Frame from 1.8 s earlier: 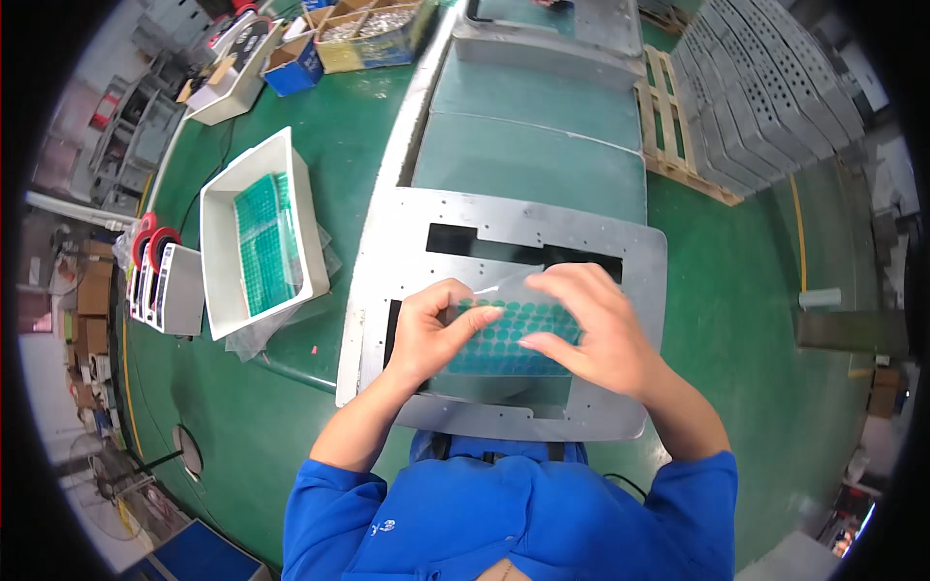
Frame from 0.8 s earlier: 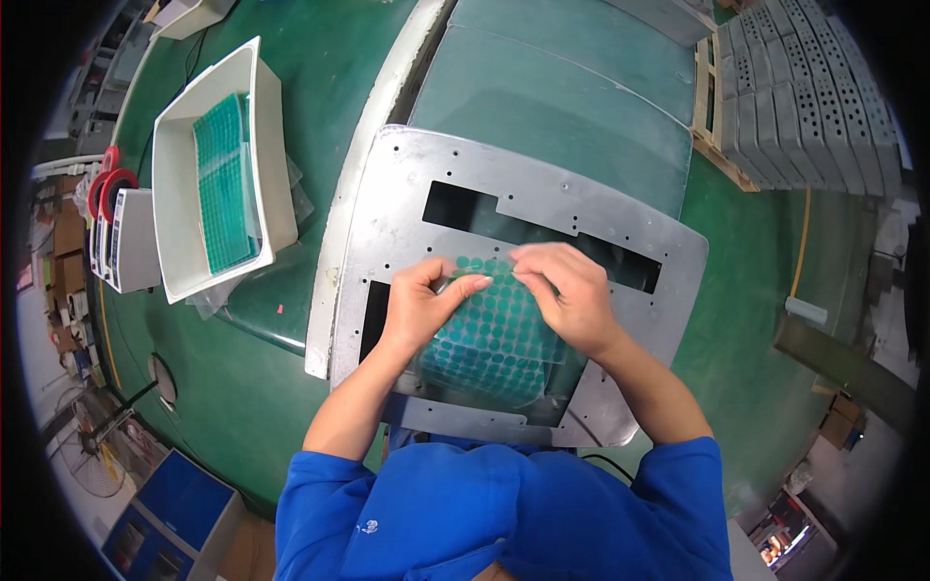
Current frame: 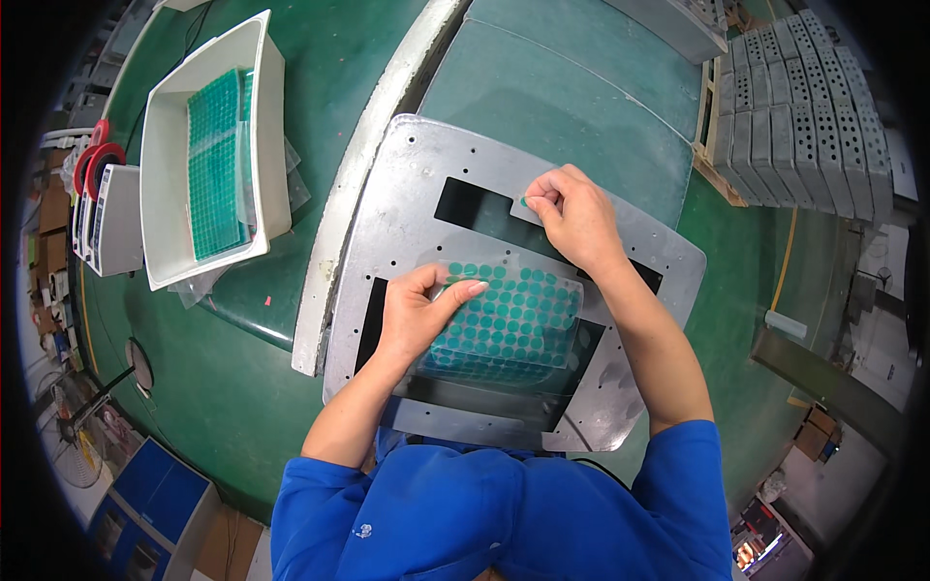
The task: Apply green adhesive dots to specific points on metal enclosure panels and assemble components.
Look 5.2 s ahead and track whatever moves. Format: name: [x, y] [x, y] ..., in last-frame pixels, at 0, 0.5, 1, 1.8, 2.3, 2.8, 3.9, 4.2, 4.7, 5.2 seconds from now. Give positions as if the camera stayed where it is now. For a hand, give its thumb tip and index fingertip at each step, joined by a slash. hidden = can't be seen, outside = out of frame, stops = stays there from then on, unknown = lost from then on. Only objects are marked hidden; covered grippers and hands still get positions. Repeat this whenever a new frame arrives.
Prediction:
clear sheets of green adhesive dots: [507, 322] [490, 348] [514, 376] [514, 377] [486, 424] [450, 421] [456, 481] [487, 473] [491, 444] [488, 442]
green adhesive dot: hidden hidden hidden hidden hidden [548, 282] [541, 305] stops
left hand: [479, 284]/[468, 286] [462, 320]/[449, 317] [494, 343]/[460, 359] [488, 350]/[474, 355] [451, 403]/[439, 402] [418, 399]/[400, 408] [421, 456]/[402, 459] [463, 444]/[444, 447] [473, 417]/[451, 423] [465, 415]/[451, 416]
right hand: [536, 199]/[538, 198] [533, 267]/[530, 250] [575, 323]/[577, 322] [570, 276]/[571, 276] [526, 395]/[527, 384] [557, 298]/[557, 296] [515, 460]/[514, 445] [533, 456]/[538, 449] [601, 376]/[602, 373] [600, 375]/[601, 373]

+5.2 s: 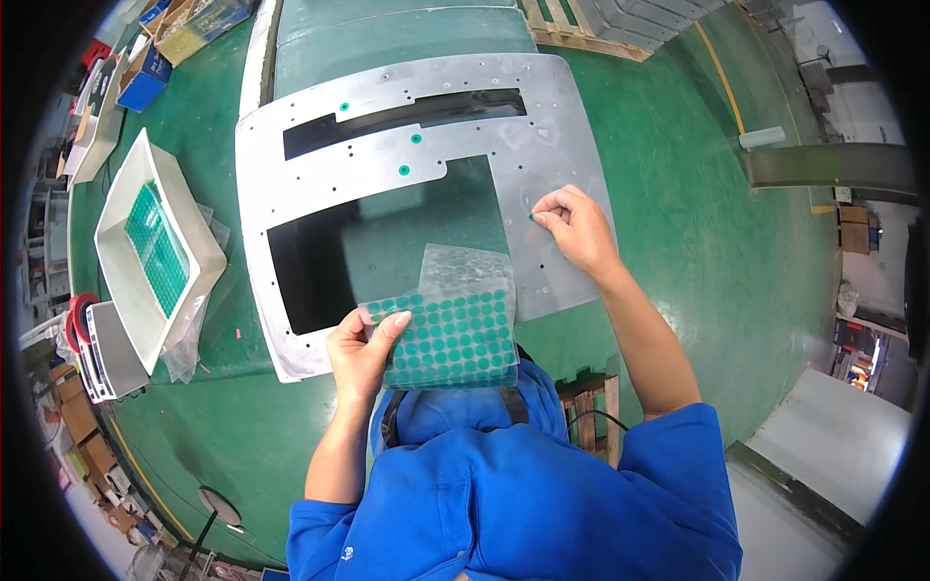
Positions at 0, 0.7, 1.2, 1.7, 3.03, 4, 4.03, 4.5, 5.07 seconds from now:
clear sheets of green adhesive dots: [448, 336] [444, 334] [442, 339] [411, 429] [433, 415] [391, 439] [389, 439] [356, 406] [350, 397]
green adhesive dot: hidden hidden hidden hidden [448, 292] [429, 321] stops
left hand: [403, 315]/[393, 325] [399, 311]/[387, 325] [396, 319]/[382, 334] [386, 409]/[378, 408] [396, 408]/[390, 413] [372, 420]/[365, 425] [370, 419]/[363, 426] [319, 388]/[322, 411] [318, 383]/[323, 391]
right hand: [541, 217]/[541, 217] [540, 218]/[541, 218] [536, 216]/[546, 197] [404, 400]/[397, 391] [454, 291]/[457, 289] [367, 418]/[359, 411] [365, 416]/[357, 410] [303, 315]/[303, 315] [302, 261]/[303, 256]

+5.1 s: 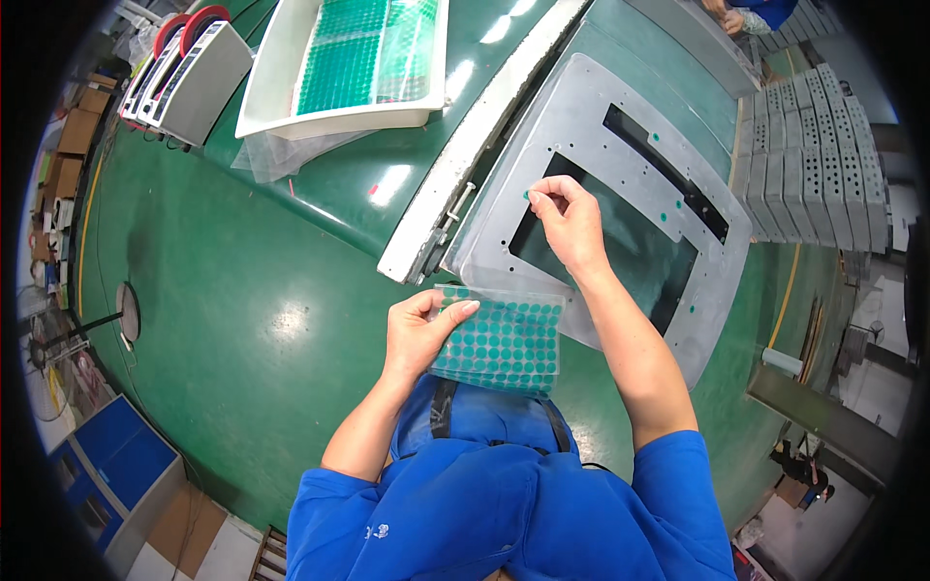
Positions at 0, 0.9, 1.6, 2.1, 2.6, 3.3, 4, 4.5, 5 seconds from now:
clear sheets of green adhesive dots: [497, 340] [488, 351] [664, 74] [652, 4] [696, 247] [640, 486] [585, 545] [372, 419] [334, 470]
gray metal enclosure with cutouts: [618, 208] [618, 208] [709, 137] [709, 78] [700, 89] stops
gray metal enclosure with cutouts: hidden hidden hidden hidden hidden hidden outside [642, 569] [634, 276]
left hand: [473, 305]/[462, 315] [457, 326]/[447, 324] outside outside [737, 305]/[745, 294] [686, 489]/[695, 477] [612, 540]/[612, 533] [331, 386]/[328, 380] [207, 473]/[206, 463]
right hand: [534, 197]/[535, 194] [568, 209]/[570, 206] [847, 227]/[833, 208] [830, 185]/[818, 167] [423, 508]/[420, 506] unknown

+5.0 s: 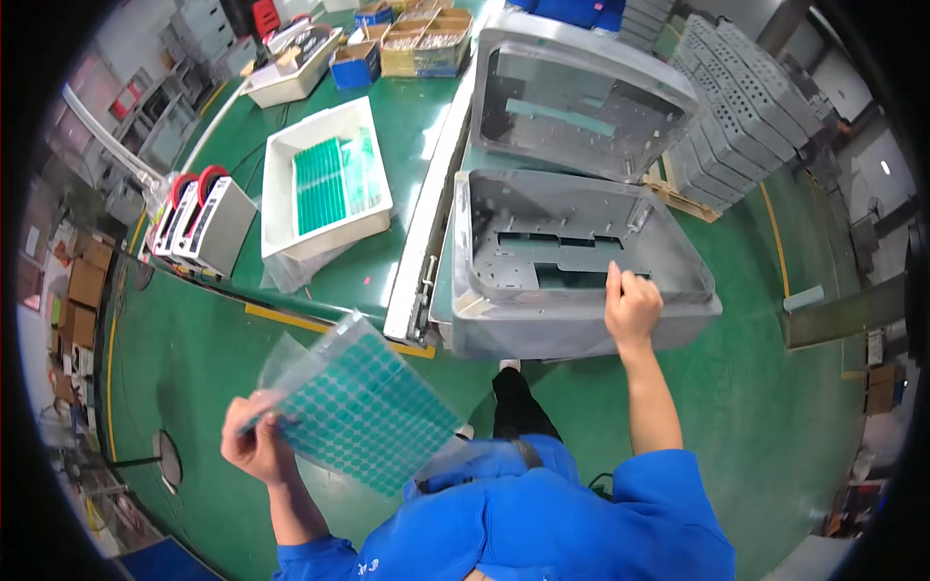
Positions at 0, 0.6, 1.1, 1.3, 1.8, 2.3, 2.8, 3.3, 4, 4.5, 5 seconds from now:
clear sheets of green adhesive dots: [363, 407] [579, 279] [566, 285] [563, 284] [567, 292] [562, 295] [562, 293] [565, 293] [567, 289] [565, 306] [582, 316]
left hand: [268, 407]/[268, 404] [567, 246]/[559, 246] [557, 261]/[559, 260] [554, 261]/[555, 258] [550, 257]/[547, 262] [537, 256]/[531, 262] [536, 255]/[531, 262] [537, 254]/[532, 261] [532, 256]/[528, 263] [552, 296]/[548, 296] [561, 302]/[558, 303]
right hand: [609, 269]/[620, 295] [635, 243]/[637, 228] [571, 257]/[567, 253] [568, 256]/[566, 251] [587, 218]/[587, 219] [590, 223]/[589, 223] [590, 223]/[590, 224] [591, 223]/[588, 223] [591, 243]/[587, 221] [567, 289]/[557, 280] [568, 287]/[566, 282]

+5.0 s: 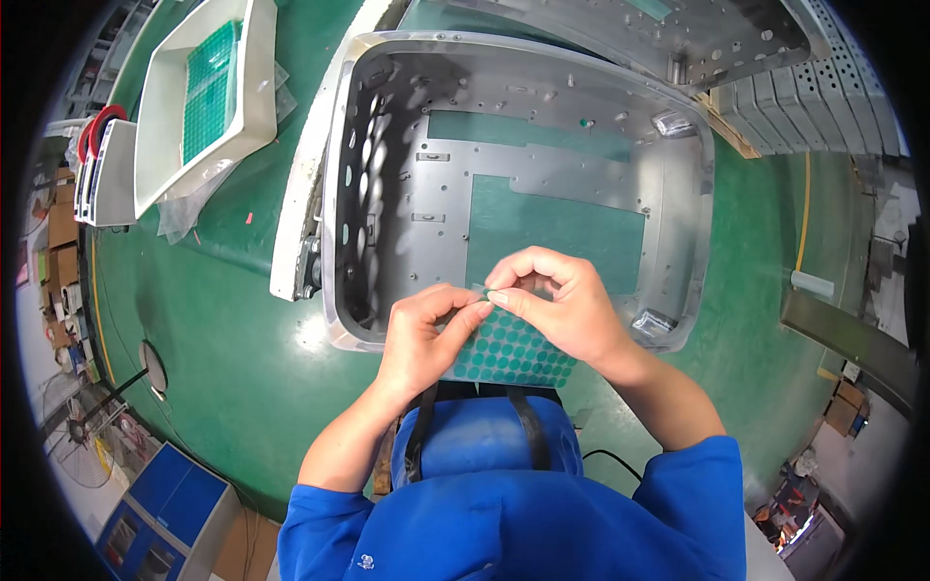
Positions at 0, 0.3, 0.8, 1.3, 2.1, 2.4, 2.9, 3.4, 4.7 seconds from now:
clear sheets of green adhesive dots: [511, 349] [516, 329] [521, 321] [523, 320] [509, 322] [501, 338] [509, 336] [501, 325] [504, 322]
left hand: [484, 310]/[481, 305] [479, 294]/[475, 294] [479, 293]/[476, 294] [477, 294]/[472, 294] [464, 300]/[456, 300] [472, 324]/[463, 313] [466, 320]/[455, 320] [449, 312]/[439, 319] [452, 309]/[443, 311]
right hand: [498, 294]/[498, 281] [545, 164]/[545, 160] [538, 161]/[537, 162] [536, 161]/[537, 162] [518, 303]/[501, 260] [509, 319]/[505, 297] [527, 305]/[522, 296] [552, 185]/[550, 184] [546, 185]/[553, 178]

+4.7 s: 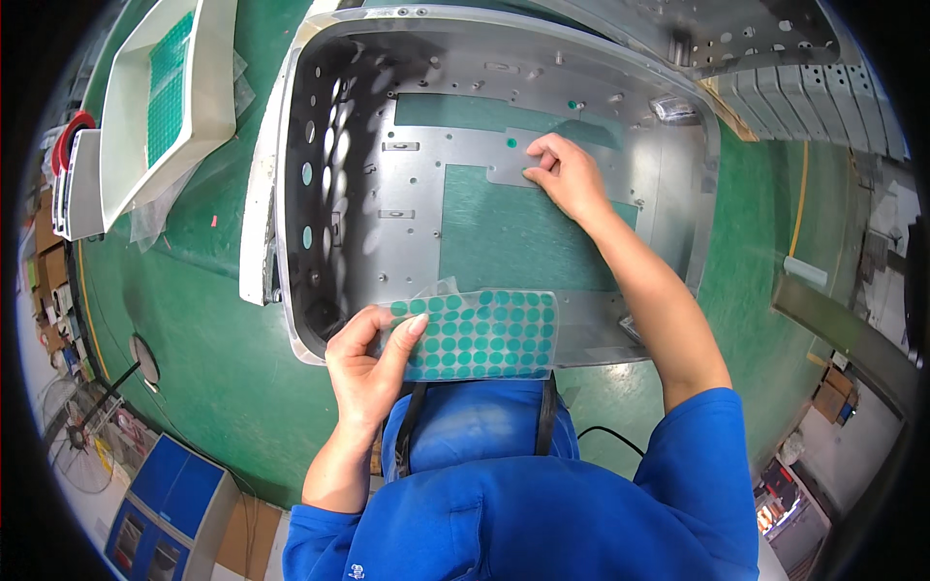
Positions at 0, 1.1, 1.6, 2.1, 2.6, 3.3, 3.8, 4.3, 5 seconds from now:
clear sheets of green adhesive dots: [477, 336] [414, 410] [416, 415] [415, 405] [416, 404] [428, 425] [449, 419] [446, 406] [452, 403]
green adhesive dot: hidden hidden [427, 224] [425, 224] [422, 225] [407, 237] stops
left hand: [419, 323]/[410, 324] [365, 390]/[354, 394] [375, 400]/[365, 403] [377, 395]/[364, 394] [372, 396]/[363, 397] [380, 407]/[363, 412] [403, 393]/[383, 405] [398, 385]/[377, 398] [400, 377]/[388, 384]
right hand: [530, 172]/[537, 164] [421, 266]/[419, 259] [440, 220]/[435, 220] [435, 220]/[433, 219] [425, 226]/[431, 214] [476, 384]/[466, 376] [484, 378]/[486, 369] [492, 360]/[486, 360] [496, 349]/[494, 349]

